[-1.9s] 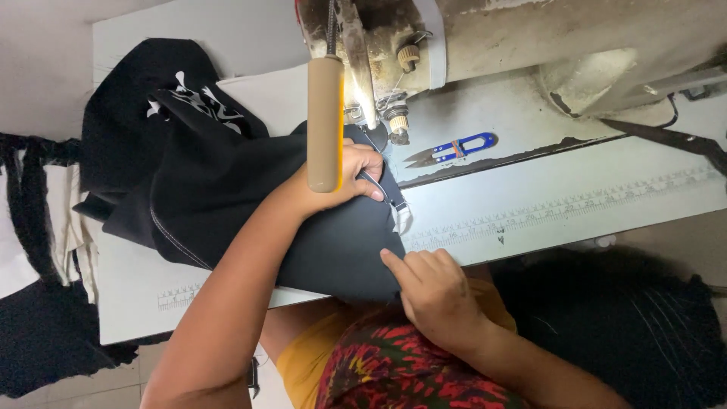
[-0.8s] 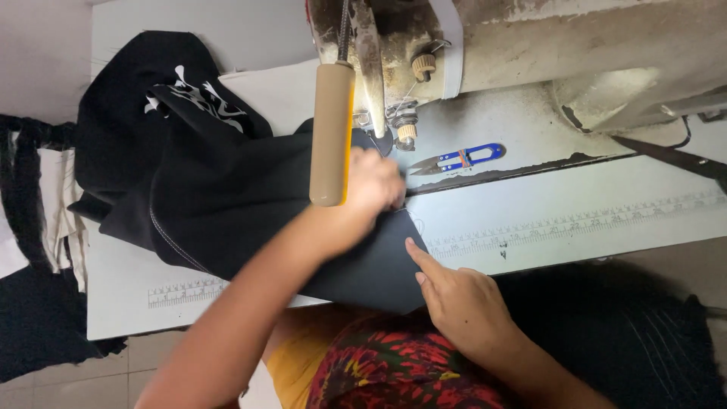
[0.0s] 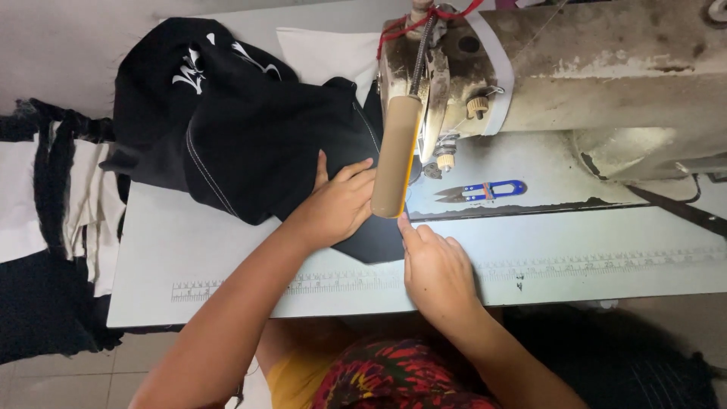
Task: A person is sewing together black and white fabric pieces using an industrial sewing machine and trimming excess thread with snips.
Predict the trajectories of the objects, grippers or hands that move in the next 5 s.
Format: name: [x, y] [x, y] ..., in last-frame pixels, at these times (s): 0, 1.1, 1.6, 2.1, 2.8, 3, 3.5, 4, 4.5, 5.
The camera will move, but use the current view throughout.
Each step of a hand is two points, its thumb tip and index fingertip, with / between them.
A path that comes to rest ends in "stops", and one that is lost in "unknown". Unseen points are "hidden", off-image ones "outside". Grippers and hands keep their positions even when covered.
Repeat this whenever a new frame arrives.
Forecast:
black garment with white lettering: [261, 148] [260, 98] [224, 142] [242, 231] [258, 168] [273, 179] [263, 189] [258, 190] [256, 175] [261, 176]
blue thread snips: [483, 192] [477, 192] [436, 195] [477, 197] stops
left hand: [376, 201]/[386, 183] [373, 138]/[389, 122] [346, 175]/[342, 144] [299, 182]/[314, 165] outside [336, 70]/[333, 31] [362, 99]/[351, 96] [343, 93]/[341, 97] [344, 128]/[341, 118] [368, 130]/[363, 117]
right hand: [408, 242]/[403, 221] [482, 203]/[473, 181] [427, 206]/[446, 203] [384, 228]/[386, 195] [332, 273]/[318, 235] [338, 276]/[329, 236] [333, 281]/[320, 243] [332, 281]/[318, 245] [327, 289]/[311, 248] [327, 300]/[306, 258]

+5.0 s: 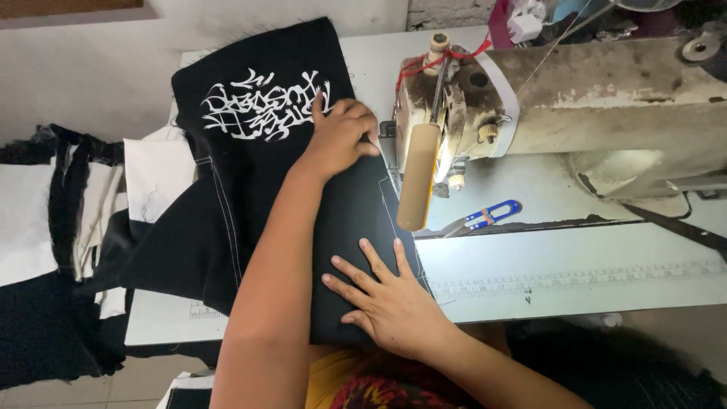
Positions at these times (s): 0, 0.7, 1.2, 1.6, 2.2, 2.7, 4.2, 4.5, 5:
black garment with white lettering: [278, 199] [276, 196] [275, 194] [275, 194] [281, 217] [283, 215] [280, 219] [296, 232] [302, 235]
left hand: [377, 155]/[372, 143] [376, 184]/[376, 174] [375, 171]/[368, 165] [373, 168]/[373, 153] [369, 199]/[369, 179] [383, 158]/[373, 148] [392, 184]/[381, 153] [405, 209]/[400, 175] [389, 257]/[407, 223]
right hand: [342, 318]/[322, 277] [342, 317]/[324, 276] [341, 316]/[324, 274] [341, 314]/[324, 274] [364, 250]/[370, 214] [367, 247]/[371, 214] [373, 267]/[378, 228] [389, 292]/[395, 252] [439, 277]/[415, 242]

